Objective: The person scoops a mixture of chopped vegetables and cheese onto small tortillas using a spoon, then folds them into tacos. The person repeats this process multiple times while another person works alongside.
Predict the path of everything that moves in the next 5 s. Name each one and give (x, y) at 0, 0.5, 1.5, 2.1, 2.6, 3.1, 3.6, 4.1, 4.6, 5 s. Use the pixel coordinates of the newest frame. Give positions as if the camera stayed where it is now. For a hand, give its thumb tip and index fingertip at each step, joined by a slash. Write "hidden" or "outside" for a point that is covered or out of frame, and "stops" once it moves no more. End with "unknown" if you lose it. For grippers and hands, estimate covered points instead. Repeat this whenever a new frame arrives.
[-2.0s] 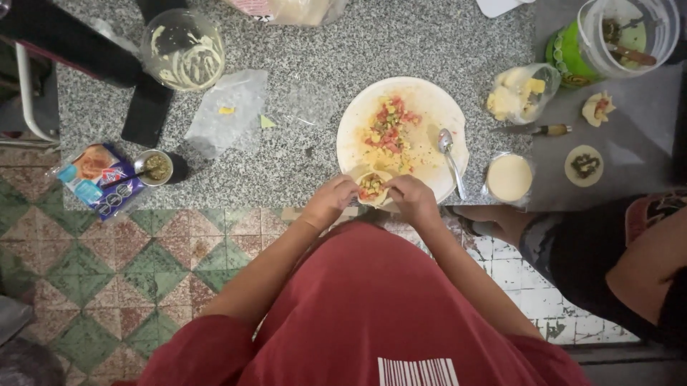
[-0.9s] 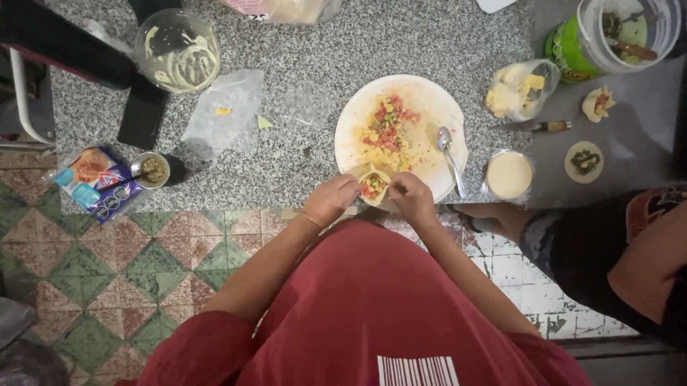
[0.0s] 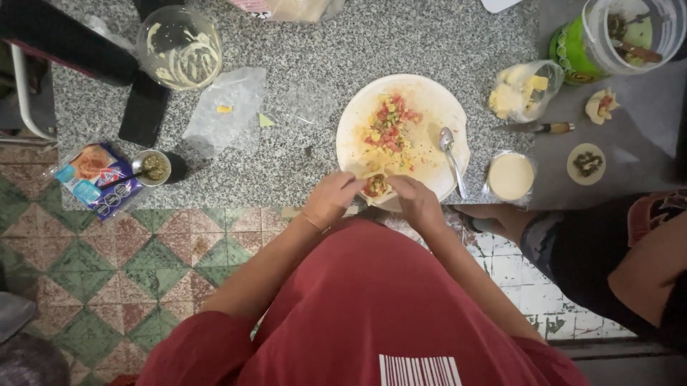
small filled dough basket with pinched edges: (376, 188) (379, 184) (374, 186) (376, 184) (375, 182) (378, 180) (410, 178) (556, 158) (569, 158) (564, 154)
left hand: (358, 192)/(365, 184) (366, 186)/(367, 184) (360, 178)/(373, 167) (365, 188)/(367, 184) (366, 185)/(367, 180) (370, 180)/(369, 175) (403, 177)/(403, 171) (564, 148)/(560, 147) (562, 141)/(573, 138) (518, 116)/(537, 110)
right hand: (393, 193)/(388, 184) (387, 190)/(390, 189) (393, 197)/(392, 188) (385, 182)/(383, 177) (381, 185)/(383, 183) (387, 185)/(392, 180) (419, 183)/(426, 176) (551, 169)/(560, 165) (572, 180)/(583, 170) (548, 199)/(555, 193)

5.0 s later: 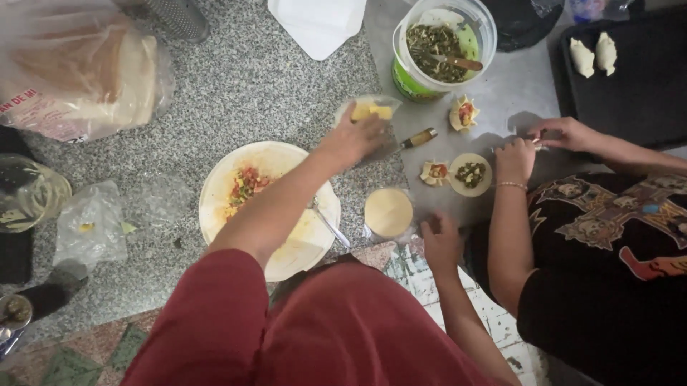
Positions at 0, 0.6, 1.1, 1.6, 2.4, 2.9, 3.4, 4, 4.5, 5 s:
clear plastic pack of cheese pieces: (366, 120) (303, 67) stops
stack of small tortillas on plastic film: (388, 212) (386, 206) (358, 211) (248, 251) (279, 252) (315, 247) (308, 250) (313, 254) (376, 206) (377, 203)
single small round tortilla: hidden hidden hidden hidden hidden hidden hidden (311, 260) (247, 263) (270, 278)
left hand: (362, 149)/(379, 139) (303, 145)/(306, 131) (247, 267)/(251, 253) (241, 290)/(239, 283) (289, 271)/(288, 270) (318, 269)/(314, 267) (311, 272)/(311, 275) (318, 280)/(309, 252) (255, 256)/(255, 243) (259, 287)/(262, 270)
right hand: (425, 220)/(435, 211) (383, 217)/(408, 180) (359, 213)/(368, 205) (277, 238)/(256, 234) (305, 245)/(279, 238) (347, 241)/(323, 229) (335, 247)/(316, 228) (318, 263)/(320, 246) (380, 211)/(391, 195) (287, 241)/(283, 237)

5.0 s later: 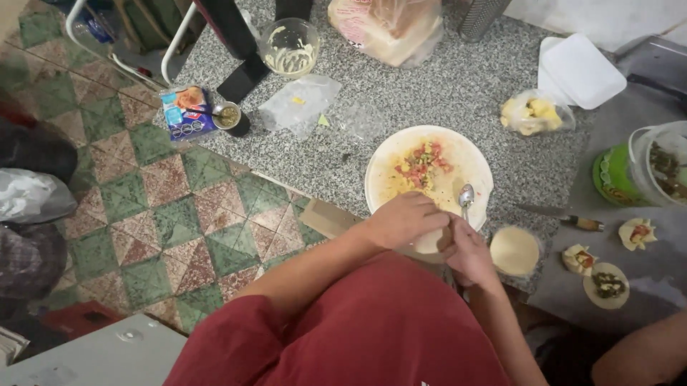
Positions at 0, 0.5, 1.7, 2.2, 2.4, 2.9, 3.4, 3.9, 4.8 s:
single small round tortilla: (429, 235) (412, 212) (464, 229) (387, 175) (365, 169) (350, 176) (348, 172) (359, 170) (357, 173)
metal spoon: (465, 209) (465, 209) (465, 209) (465, 209) (467, 214) (468, 181) (445, 168) (468, 173) (438, 201)
clear plastic wrapper with pale green label: (352, 122) (352, 122) (330, 88) (322, 90) stops
left hand: (442, 231)/(446, 223) (412, 212)/(415, 207) (306, 106)/(306, 106) (388, 145)/(411, 160) (368, 146)/(388, 159) (347, 152)/(367, 164) (345, 149)/(364, 159) (356, 148)/(376, 159) (350, 150)/(367, 161)
right hand: (459, 220)/(442, 216) (430, 208)/(427, 202) (471, 232)/(484, 224) (426, 187)/(439, 172) (458, 223)/(470, 215) (470, 193)/(471, 184) (464, 181)/(448, 170) (476, 192)/(470, 178) (436, 207)/(437, 200)

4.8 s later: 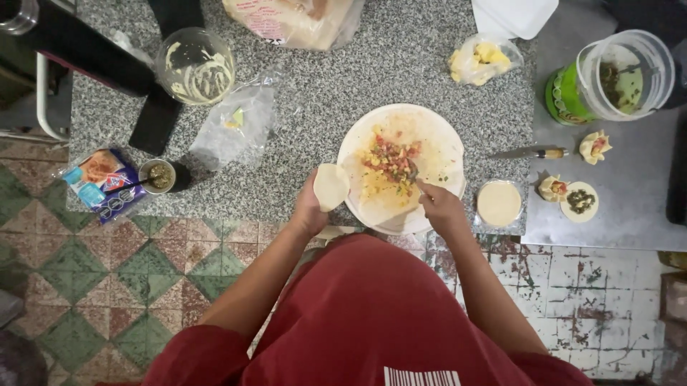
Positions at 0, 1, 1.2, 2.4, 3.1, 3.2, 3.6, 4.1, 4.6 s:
single small round tortilla: (331, 187) (360, 170) (383, 162) (340, 179) (363, 169) (365, 164) (373, 156) (341, 168) (331, 182)
metal spoon: (420, 184) (407, 178) (397, 181) (412, 176) (381, 181) (379, 177) (388, 175) (416, 145) (405, 150)
left hand: (315, 167)/(335, 168) (352, 146)/(366, 150) (367, 143)/(382, 148) (322, 163)/(343, 159) (338, 153)/(360, 154) (340, 145)/(363, 145) (352, 141)/(374, 140) (325, 150)/(347, 147) (311, 165)/(335, 165)
right hand: (422, 195)/(419, 184) (416, 191)/(412, 178) (404, 195)/(398, 177) (422, 188)/(415, 177) (394, 200)/(382, 179) (391, 203)/(382, 180) (399, 197)/(392, 173) (425, 163)/(418, 151) (423, 152)/(412, 146)

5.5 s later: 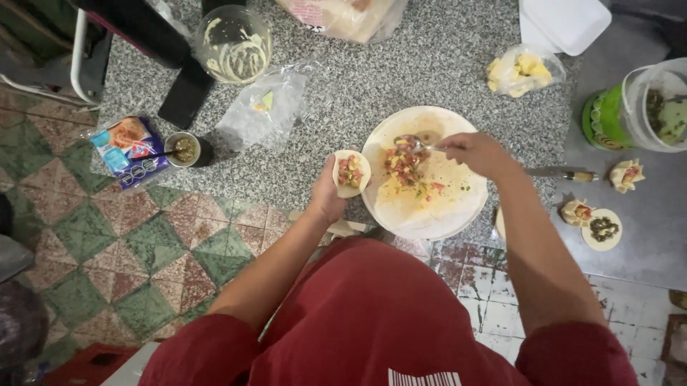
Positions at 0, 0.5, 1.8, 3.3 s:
single small round tortilla: (350, 173) (388, 156) (384, 159) (349, 183)
metal spoon: (428, 147) (400, 173) (464, 180) (460, 207)
left hand: (334, 151)/(353, 156) (368, 140)/(389, 144) (369, 141)/(396, 142) (334, 164)/(355, 163)
right hand: (447, 155)/(438, 147) (411, 190)/(405, 177) (463, 208)/(462, 196) (464, 222)/(458, 215)

